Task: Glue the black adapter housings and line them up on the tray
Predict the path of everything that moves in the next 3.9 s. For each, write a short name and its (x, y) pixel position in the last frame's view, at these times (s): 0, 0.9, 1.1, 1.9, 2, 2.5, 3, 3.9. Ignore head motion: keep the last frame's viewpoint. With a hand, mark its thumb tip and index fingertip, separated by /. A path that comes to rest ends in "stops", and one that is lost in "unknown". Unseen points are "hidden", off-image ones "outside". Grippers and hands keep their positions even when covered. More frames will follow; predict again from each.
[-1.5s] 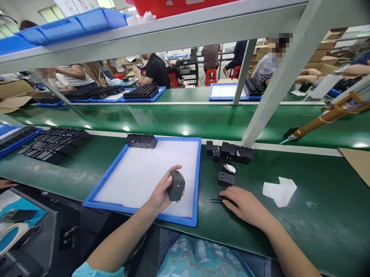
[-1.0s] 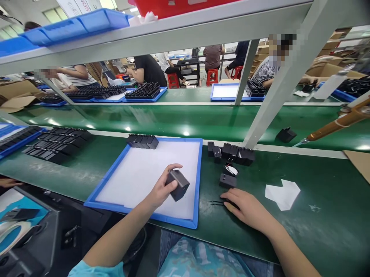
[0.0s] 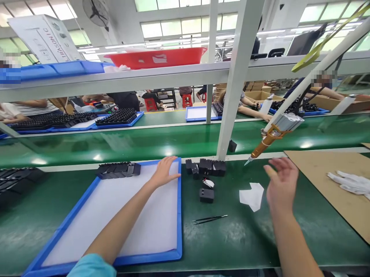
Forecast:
black adapter housing: (232, 146) (232, 146) (219, 138) (153, 199) (147, 200) (130, 203) (137, 198) (139, 199)
gold glue dispenser with blue nozzle: (269, 140) (265, 142) (262, 147) (257, 157) (250, 168) (203, 162) (205, 157) (205, 157)
left hand: (178, 173)/(176, 158) (214, 146)/(211, 141) (217, 145)/(215, 142) (161, 209)/(171, 186) (165, 207)/(171, 182) (171, 192)/(174, 187) stops
right hand: (264, 165)/(279, 156) (250, 149)/(253, 143) (243, 155)/(245, 148) (236, 162)/(239, 153) (235, 169)/(237, 158) (194, 164)/(196, 156) (195, 161)/(196, 154) (194, 161)/(196, 156)

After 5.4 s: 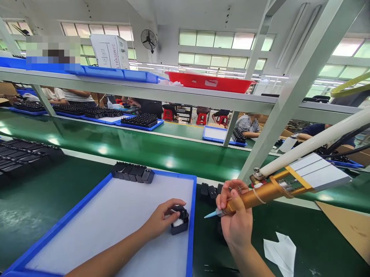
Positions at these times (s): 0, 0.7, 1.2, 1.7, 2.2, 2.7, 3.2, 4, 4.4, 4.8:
black adapter housing: (179, 221) (180, 221) (183, 217) (181, 213) (191, 207) (191, 212) stops
gold glue dispenser with blue nozzle: (265, 192) (264, 193) (251, 190) (256, 191) (249, 187) (252, 188) (255, 187) stops
left hand: (180, 212)/(185, 206) (180, 233)/(184, 214) (185, 227)/(184, 211) (182, 222)/(183, 209) (193, 212)/(192, 202) (194, 218)/(195, 205) stops
right hand: (233, 189)/(233, 185) (234, 188)/(235, 182) (241, 197)/(225, 181) (238, 197)/(229, 187) (236, 189)/(229, 182) (236, 188)/(231, 182) (238, 188)/(231, 181) (237, 186)/(231, 181) (235, 185)/(230, 180) (234, 185)/(230, 181)

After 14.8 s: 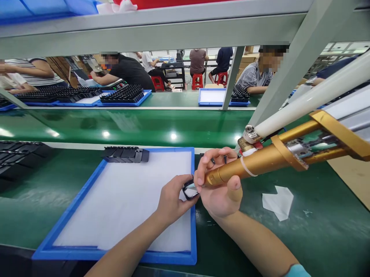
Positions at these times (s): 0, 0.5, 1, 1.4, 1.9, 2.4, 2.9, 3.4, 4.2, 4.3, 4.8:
black adapter housing: (190, 189) (189, 191) (185, 178) (191, 187) (189, 185) (188, 179) (174, 174) (175, 174) (177, 175) (178, 174) (175, 172)
gold glue dispenser with blue nozzle: (273, 156) (272, 160) (272, 156) (323, 173) (327, 162) (329, 157) (325, 154) (325, 155) (322, 156) (318, 155) (317, 156)
left hand: (194, 192)/(193, 180) (195, 192)/(194, 180) (189, 181)/(186, 170) (194, 191)/(193, 181) (194, 189)/(193, 175) (193, 183)/(190, 170) (180, 171)/(180, 165) (178, 168)/(181, 163) (181, 169)/(183, 167) (181, 169)/(184, 168) (178, 163)/(175, 159)
right hand: (236, 177)/(221, 157) (239, 180)/(222, 156) (245, 167)/(238, 150) (281, 175)/(285, 164) (305, 174)/(289, 157) (288, 174)/(311, 160) (282, 175)/(313, 159) (278, 176)/(310, 159) (274, 178)/(307, 160) stops

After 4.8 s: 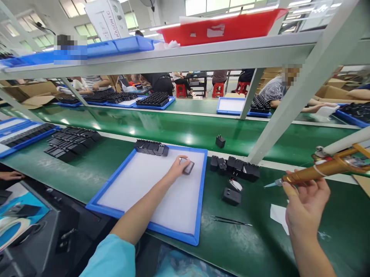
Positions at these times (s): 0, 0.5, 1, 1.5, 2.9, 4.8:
black adapter housing: (188, 167) (183, 166) (186, 162) (182, 158) (166, 151) (167, 151)
left hand: (191, 160)/(190, 157) (180, 157)/(187, 151) (189, 161)/(186, 154) (183, 162)/(180, 155) (168, 154)/(162, 149) (153, 130)/(150, 127)
right hand: (278, 186)/(315, 172) (278, 186)/(316, 171) (280, 184)/(317, 171) (277, 185)/(314, 170) (277, 184)/(309, 169) (278, 184)/(305, 168)

